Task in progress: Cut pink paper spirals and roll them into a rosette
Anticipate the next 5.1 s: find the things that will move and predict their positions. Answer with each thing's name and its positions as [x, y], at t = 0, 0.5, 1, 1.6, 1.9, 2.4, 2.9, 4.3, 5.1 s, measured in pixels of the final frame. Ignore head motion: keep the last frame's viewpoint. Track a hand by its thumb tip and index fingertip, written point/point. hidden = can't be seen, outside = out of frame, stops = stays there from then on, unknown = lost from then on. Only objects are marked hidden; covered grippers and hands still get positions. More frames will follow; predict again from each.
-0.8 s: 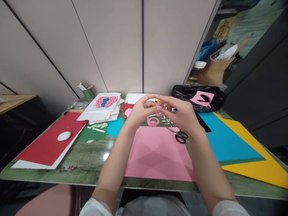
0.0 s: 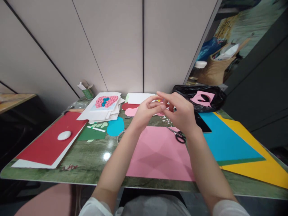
pink paper spiral: [161, 113] [161, 115] [160, 115] [166, 119] [156, 116] [160, 116] [163, 117] [159, 115] [156, 115]
left hand: [167, 106]/[165, 98] [163, 104]/[161, 96] [162, 104]/[161, 97] [167, 109]/[166, 100] [164, 105]/[160, 96] [162, 104]/[159, 95] [164, 107]/[163, 98] stops

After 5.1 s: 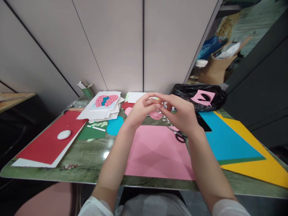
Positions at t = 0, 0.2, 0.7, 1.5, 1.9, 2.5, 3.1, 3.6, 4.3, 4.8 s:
pink paper spiral: [156, 115] [156, 115] [160, 112] [157, 114] [159, 113] [161, 113] [161, 112] [164, 113] [159, 115] [162, 110]
left hand: [161, 106]/[161, 97] [161, 105]/[160, 95] [163, 104]/[164, 97] [161, 106]/[160, 95] [162, 102]/[162, 95] [163, 106]/[160, 94] [165, 104]/[163, 95] [168, 108]/[166, 97] [162, 108]/[159, 95] [164, 102]/[162, 94]
right hand: [162, 106]/[153, 96] [161, 106]/[152, 97] [163, 104]/[156, 94] [160, 107]/[153, 97] [162, 105]/[159, 93] [162, 107]/[156, 97] [164, 105]/[158, 96] [163, 106]/[156, 98] [164, 108]/[157, 99] [165, 103]/[158, 95]

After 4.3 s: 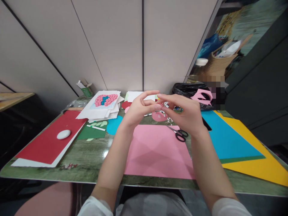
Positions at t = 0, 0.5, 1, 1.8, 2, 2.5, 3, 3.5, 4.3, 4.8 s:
pink paper spiral: [159, 114] [162, 109] [163, 111] [159, 111] [163, 107] [161, 109] [159, 112] [169, 103] [161, 113] [166, 108]
left hand: [161, 107]/[159, 93] [163, 101]/[162, 93] [166, 102]/[164, 95] [163, 105]/[163, 98] [164, 101]/[163, 95] [166, 103]/[163, 95] [164, 108]/[163, 97] [167, 102]/[163, 94] [164, 105]/[165, 95] [169, 107]/[166, 99]
right hand: [164, 107]/[156, 98] [165, 102]/[158, 94] [166, 101]/[159, 94] [163, 105]/[152, 96] [164, 101]/[158, 91] [165, 103]/[156, 92] [166, 108]/[154, 96] [169, 101]/[160, 91] [166, 106]/[157, 95] [165, 104]/[156, 95]

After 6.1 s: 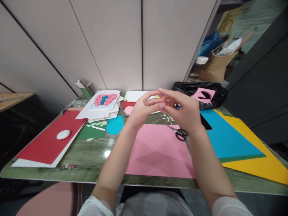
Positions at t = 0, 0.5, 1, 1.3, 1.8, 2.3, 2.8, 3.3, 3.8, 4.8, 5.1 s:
pink paper spiral: [164, 109] [168, 107] [163, 106] [163, 105] [168, 104] [164, 104] [164, 106] [170, 104] [166, 102] [166, 106] [167, 105]
right hand: [165, 103]/[157, 92] [166, 103]/[155, 96] [164, 106]/[155, 96] [164, 105]/[155, 94] [170, 100]/[157, 90] [166, 104]/[158, 91] [165, 107]/[155, 92] [169, 101]/[161, 87] [166, 103]/[163, 82] [165, 103]/[157, 90] [166, 102]/[158, 88]

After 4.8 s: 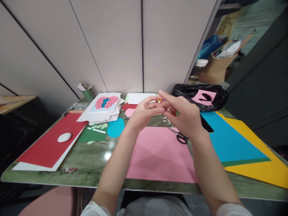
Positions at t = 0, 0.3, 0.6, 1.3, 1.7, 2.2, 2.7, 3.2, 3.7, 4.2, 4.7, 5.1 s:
pink paper spiral: [166, 109] [167, 109] [166, 110] [172, 107] [166, 109] [166, 112] [168, 108] [169, 108] [170, 109] [165, 116] [167, 113] [164, 107]
left hand: [166, 109]/[164, 99] [167, 109]/[165, 99] [164, 110]/[162, 100] [169, 107]/[166, 98] [165, 109]/[164, 98] [166, 112]/[166, 101] [167, 107]/[164, 95] [163, 126]/[169, 108] [169, 109]/[168, 98] [165, 118]/[166, 102] [167, 112]/[166, 100] [165, 106]/[161, 95]
right hand: [165, 107]/[157, 94] [167, 105]/[158, 92] [166, 110]/[157, 94] [170, 104]/[161, 91] [167, 108]/[158, 92] [166, 109]/[157, 95] [167, 107]/[159, 92] [162, 121]/[148, 115] [167, 105]/[157, 95] [164, 114]/[152, 109] [165, 108]/[155, 99] [166, 104]/[158, 90]

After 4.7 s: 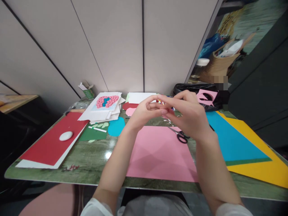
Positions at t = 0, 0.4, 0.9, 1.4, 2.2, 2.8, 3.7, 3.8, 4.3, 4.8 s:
pink paper spiral: [167, 112] [165, 106] [163, 118] [166, 113] [165, 113] [164, 114] [165, 109] [164, 109] [165, 111] [167, 107]
left hand: [167, 111]/[167, 99] [165, 105]/[162, 94] [163, 118]/[165, 101] [164, 114]/[164, 99] [165, 115]/[165, 101] [165, 116]/[166, 104] [165, 109]/[163, 97] [164, 109]/[163, 97] [165, 111]/[164, 98] [165, 108]/[164, 96]
right hand: [166, 107]/[156, 98] [166, 103]/[158, 89] [164, 114]/[151, 103] [164, 111]/[154, 99] [165, 112]/[156, 98] [165, 113]/[153, 102] [163, 108]/[155, 98] [164, 108]/[155, 97] [164, 109]/[154, 94] [166, 105]/[159, 88]

